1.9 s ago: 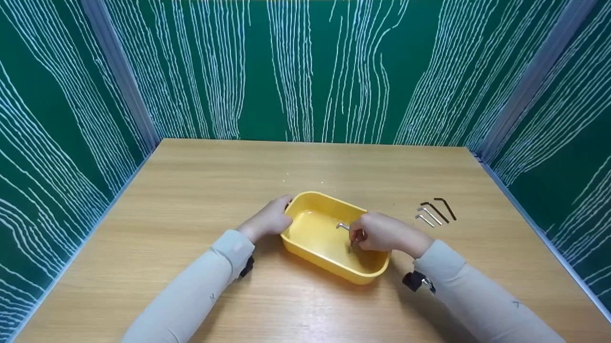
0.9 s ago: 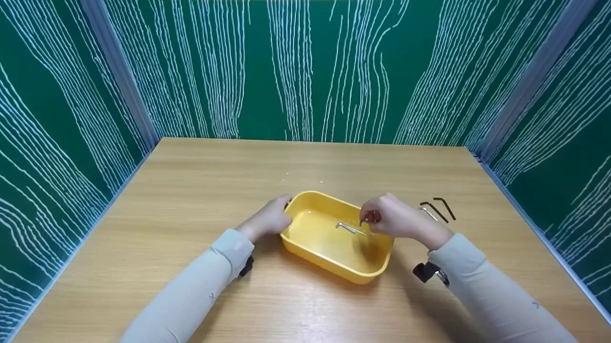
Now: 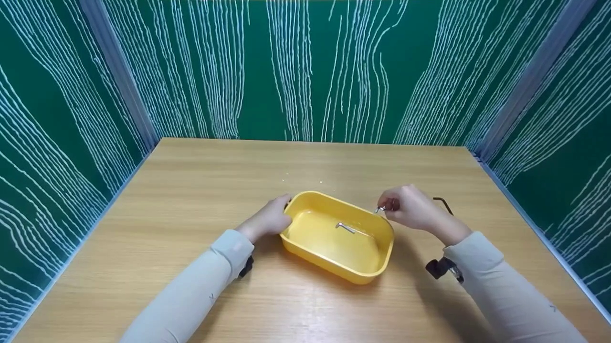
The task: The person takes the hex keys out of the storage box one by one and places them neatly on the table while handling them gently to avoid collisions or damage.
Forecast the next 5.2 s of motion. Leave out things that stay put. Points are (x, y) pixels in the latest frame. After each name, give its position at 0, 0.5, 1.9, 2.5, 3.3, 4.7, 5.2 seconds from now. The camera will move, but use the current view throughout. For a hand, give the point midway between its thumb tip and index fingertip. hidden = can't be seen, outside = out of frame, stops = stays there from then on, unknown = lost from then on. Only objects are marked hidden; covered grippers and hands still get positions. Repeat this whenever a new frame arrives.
small silver hex key: (381, 209) (392, 206) (413, 214) (418, 221) (417, 222) (423, 226) (423, 226)
right hand: (394, 210) (407, 207) (426, 216) (429, 222) (432, 223) (419, 204) (410, 204)

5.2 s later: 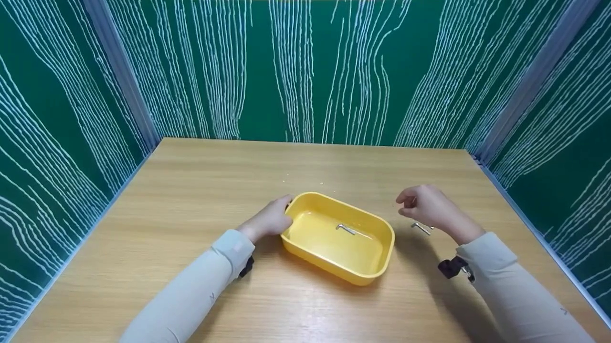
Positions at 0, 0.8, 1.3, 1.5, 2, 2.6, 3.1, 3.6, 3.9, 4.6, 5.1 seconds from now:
right hand: (410, 206) (395, 207) (384, 210) (379, 212) (367, 219) (360, 227) (356, 231) (354, 232) (353, 236) (358, 240) (361, 238)

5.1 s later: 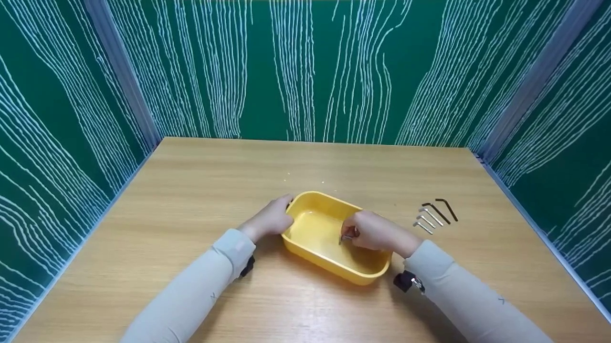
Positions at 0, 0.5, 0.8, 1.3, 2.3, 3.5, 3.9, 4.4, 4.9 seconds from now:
small silver hex key: (345, 236) (348, 225) (353, 219) (364, 209) (383, 204) (403, 209) (407, 215) (412, 223) (417, 230)
right hand: (362, 238) (364, 228) (369, 222) (378, 212) (399, 207) (417, 212) (422, 218) (426, 225) (433, 230)

